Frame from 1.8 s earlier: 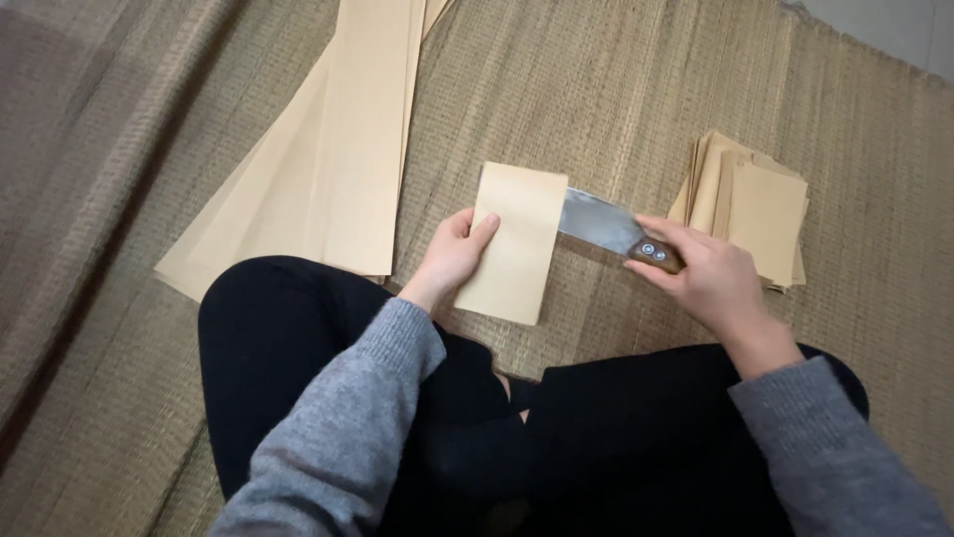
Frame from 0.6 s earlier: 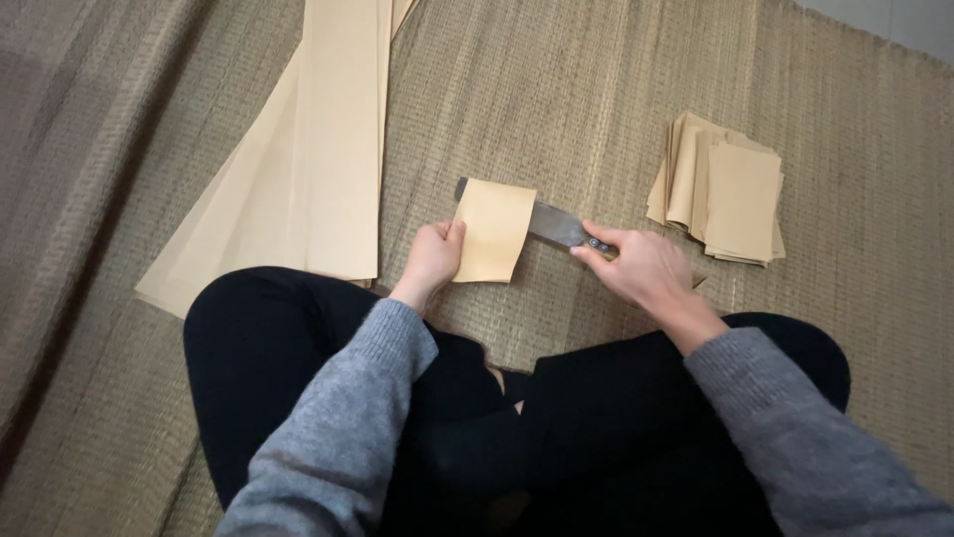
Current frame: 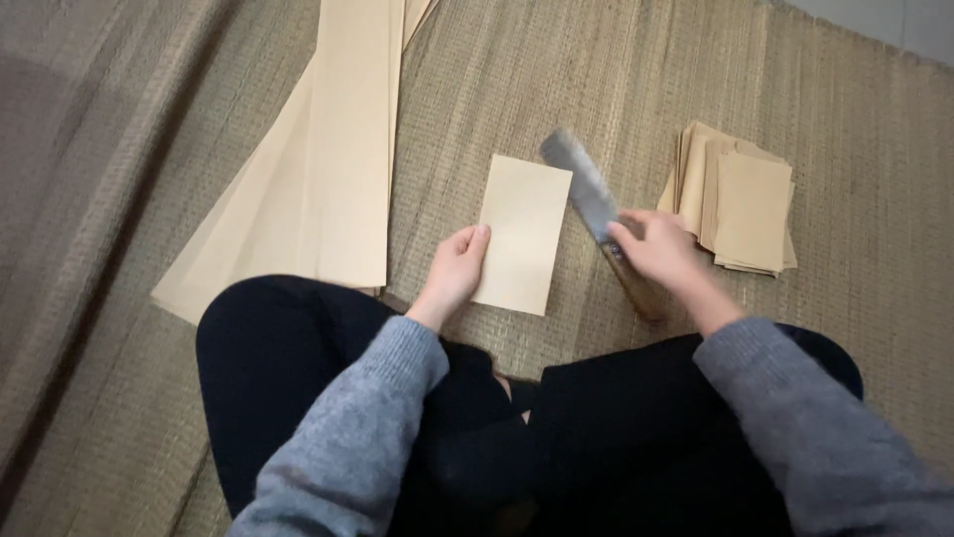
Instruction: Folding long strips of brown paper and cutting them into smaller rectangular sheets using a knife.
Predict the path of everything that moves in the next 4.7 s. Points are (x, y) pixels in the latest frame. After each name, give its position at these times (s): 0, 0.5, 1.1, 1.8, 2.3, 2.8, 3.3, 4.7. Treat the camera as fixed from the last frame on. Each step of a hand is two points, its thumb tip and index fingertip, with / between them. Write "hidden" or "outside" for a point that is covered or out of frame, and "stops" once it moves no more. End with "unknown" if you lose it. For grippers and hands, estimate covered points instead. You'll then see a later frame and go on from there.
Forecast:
small folded brown paper: (522, 234) (693, 182) (754, 215) stops
brown paper strip: (355, 127) (355, 127) (355, 127) (364, 109) (381, 101) (487, 197) (546, 236) (514, 276)
left hand: (476, 225)/(488, 231) (446, 223)/(440, 219) (337, 212)/(317, 222) (313, 204)/(315, 213) (382, 188)/(348, 181) (518, 279)/(532, 297) (496, 271)/(484, 251) (466, 214)/(456, 218)
right hand: (607, 227)/(615, 217) (727, 198)/(721, 203) (760, 172)/(771, 172) (643, 230)/(639, 219) (617, 240)/(610, 227) (566, 274)/(554, 257) (556, 286)/(560, 302) (540, 242)/(543, 198)

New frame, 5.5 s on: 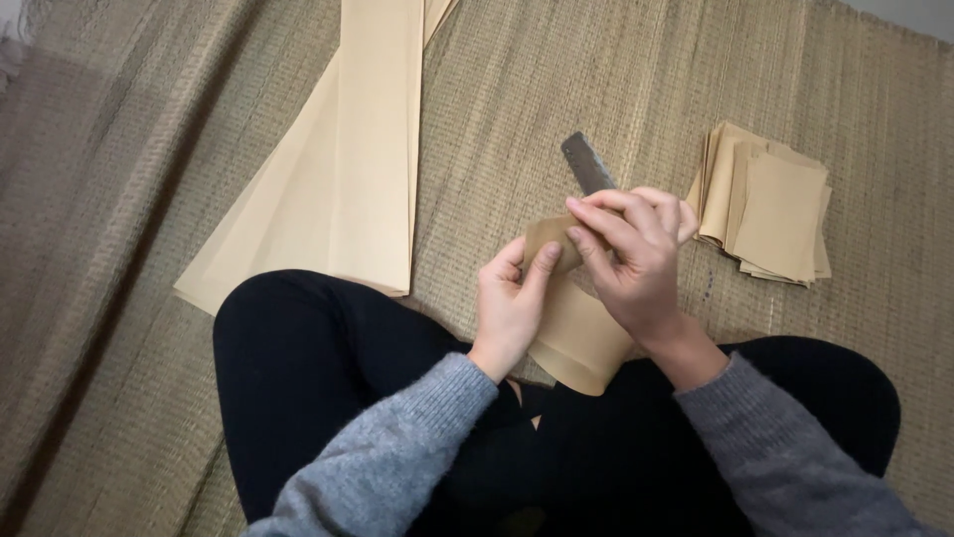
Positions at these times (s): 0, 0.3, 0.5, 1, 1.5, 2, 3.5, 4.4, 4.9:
brown paper strip: (575, 328) (576, 329) (576, 329) (573, 326) (570, 327) (621, 253) (591, 198) (563, 326) (554, 316)
left hand: (554, 239)/(561, 241) (554, 242)/(563, 239) (551, 244)/(563, 233) (528, 238)/(547, 220) (533, 247)/(549, 227) (566, 281)/(565, 281) (403, 179)/(406, 198) (527, 264)/(522, 255) (505, 251)/(506, 250)
right hand: (568, 228)/(570, 205) (570, 224)/(569, 206) (573, 224)/(570, 208) (567, 228)/(570, 197) (554, 235)/(546, 220) (734, 145)/(733, 139) (779, 170)/(782, 155) (537, 263)/(531, 257) (586, 228)/(578, 230)

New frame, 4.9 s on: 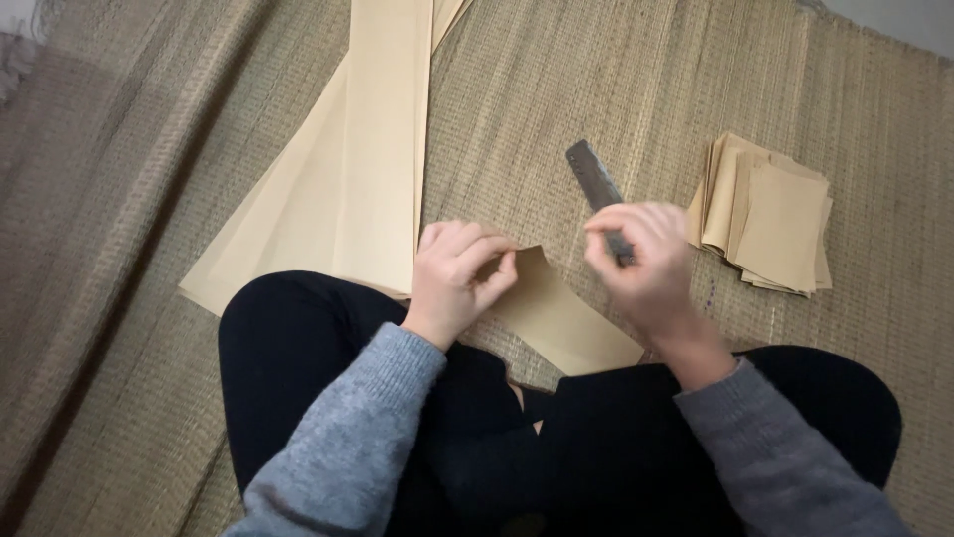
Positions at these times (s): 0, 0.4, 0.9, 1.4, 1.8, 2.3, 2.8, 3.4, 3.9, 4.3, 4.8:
knife with wooden handle: (604, 195) (604, 195) (604, 195) (604, 195) (619, 244) (659, 208) (633, 251) (640, 237) (626, 243) (695, 206) (629, 219)
brown paper strip: (559, 318) (573, 305) (551, 304) (552, 278) (483, 227) (491, 239) (503, 242) (542, 254) (528, 264) (524, 248) (536, 243)
left hand: (512, 253)/(512, 252) (505, 244)/(510, 244) (526, 252)/(526, 213) (510, 237)/(515, 236) (433, 194)/(449, 199) (442, 195)/(463, 201) (464, 206)/(471, 210) (504, 225)/(514, 226) (502, 229)/(511, 231) (490, 222)/(498, 221) (505, 225)/(503, 226)
right hand: (591, 231)/(584, 234) (581, 227)/(579, 229) (607, 209)/(602, 204) (626, 197)/(621, 196) (617, 283)/(642, 277) (684, 251)/(706, 221) (655, 281)/(678, 251) (654, 257)/(668, 226) (638, 262)/(649, 236) (692, 230)/(713, 222) (583, 247)/(582, 243)

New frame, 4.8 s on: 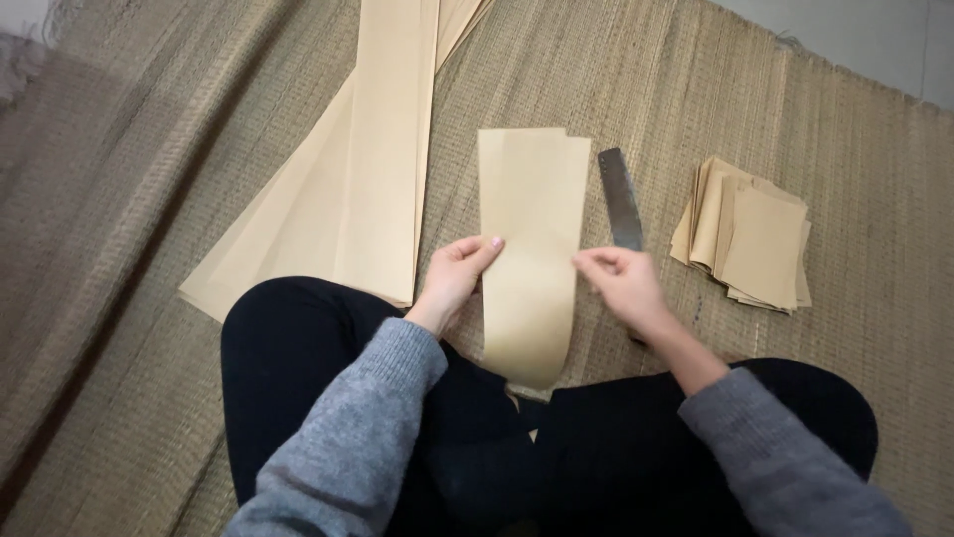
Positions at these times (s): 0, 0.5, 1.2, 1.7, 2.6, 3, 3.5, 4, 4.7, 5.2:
brown paper strip: (531, 257) (699, 135) (514, 250) (540, 298) (534, 296) (533, 298) (534, 308) (554, 253) (540, 251) (542, 307)
left hand: (501, 239)/(499, 240) (466, 226)/(450, 226) (499, 235)/(489, 234) (543, 282)/(537, 264) (538, 271)/(532, 270) (537, 270)/(533, 271) (543, 283)/(536, 282) (481, 222)/(486, 229) (456, 221)/(467, 223) (531, 259)/(524, 259)
right hand: (576, 261)/(575, 257) (676, 212)/(667, 222) (548, 305)/(553, 286) (571, 257)/(582, 226) (573, 255)/(569, 250) (574, 255)/(570, 254) (568, 262)/(565, 259) (620, 222)/(617, 224) (619, 230)/(615, 233) (568, 254)/(566, 236)

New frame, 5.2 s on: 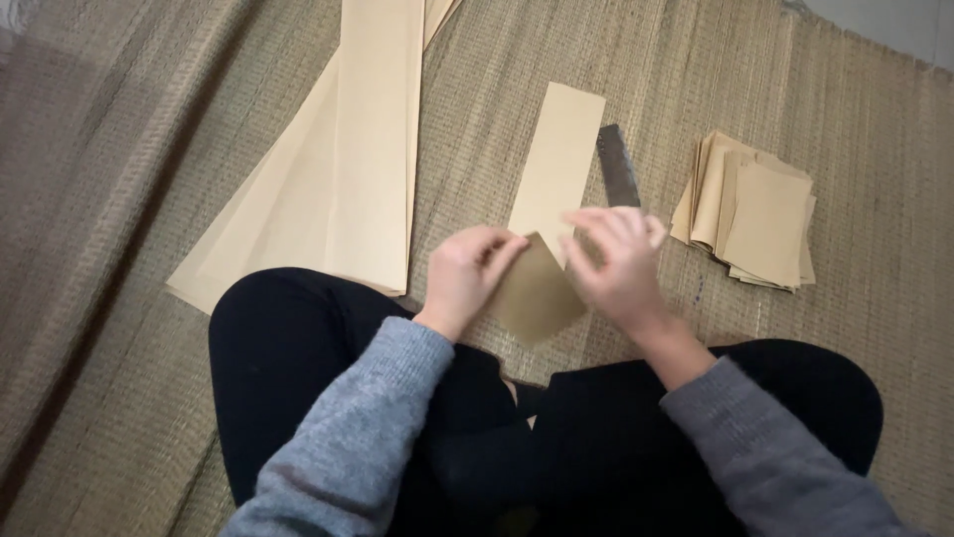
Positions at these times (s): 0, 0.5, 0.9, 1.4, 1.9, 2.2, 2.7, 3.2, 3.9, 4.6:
knife with wooden handle: (620, 186) (620, 186) (620, 186) (620, 186) (620, 186) (615, 232) (611, 252) (612, 257) (598, 251) (630, 223)
brown paper strip: (537, 292) (527, 303) (537, 282) (547, 272) (521, 247) (498, 233) (469, 213) (482, 224) (525, 240) (515, 216)
left hand: (524, 243)/(518, 243) (530, 258)/(530, 256) (502, 244)/(503, 240) (487, 222)/(498, 215) (486, 223)/(488, 222) (465, 210)/(479, 213) (433, 199)/(449, 199) (447, 201)/(457, 199) (486, 226)/(487, 231) (472, 222)/(476, 221)
right hand: (562, 237)/(560, 219) (556, 253)/(548, 252) (585, 236)/(574, 232) (603, 226)/(593, 220) (610, 220)/(625, 216) (601, 272)/(632, 268) (661, 276)/(677, 244) (647, 286)/(659, 250) (621, 276)/(622, 249) (636, 258)/(641, 243)

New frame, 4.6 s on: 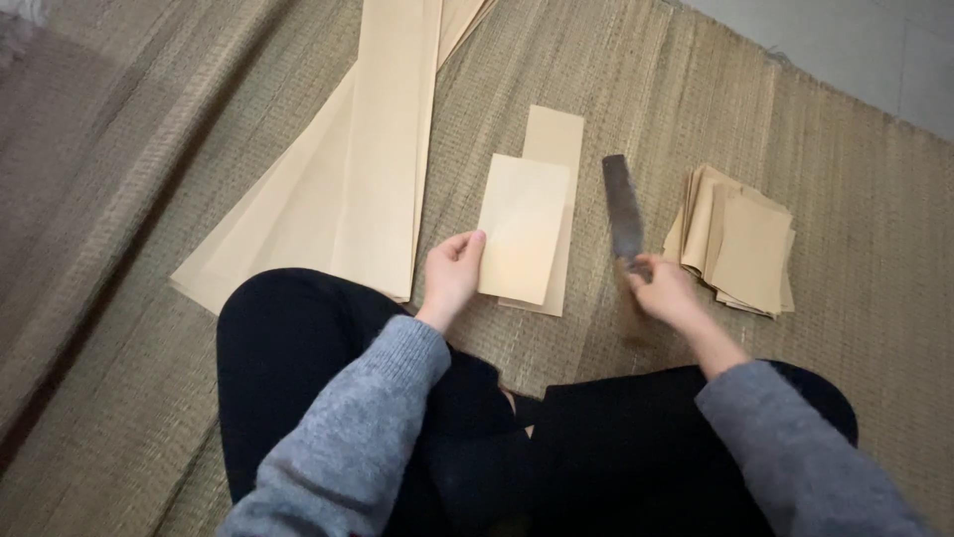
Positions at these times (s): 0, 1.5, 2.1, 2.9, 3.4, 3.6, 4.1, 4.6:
knife with wooden handle: (628, 243) (622, 223) stops
brown paper strip: (522, 230) (740, 233) stops
brown paper strip: (556, 146) (543, 215) (532, 222) (545, 238) (518, 268) (525, 275) (523, 280) (522, 285)
left hand: (476, 234)/(479, 235) (518, 292)/(518, 285) (510, 253)/(500, 222) (506, 248)/(522, 232) (498, 225)/(498, 222) (511, 230)/(512, 234) stops
right hand: (629, 278)/(634, 265) (696, 228)/(709, 225) (567, 261)/(571, 272) (561, 253)/(570, 254) (540, 273)/(564, 241) (549, 253)/(570, 217) (553, 239)/(553, 230) (557, 238)/(550, 236)

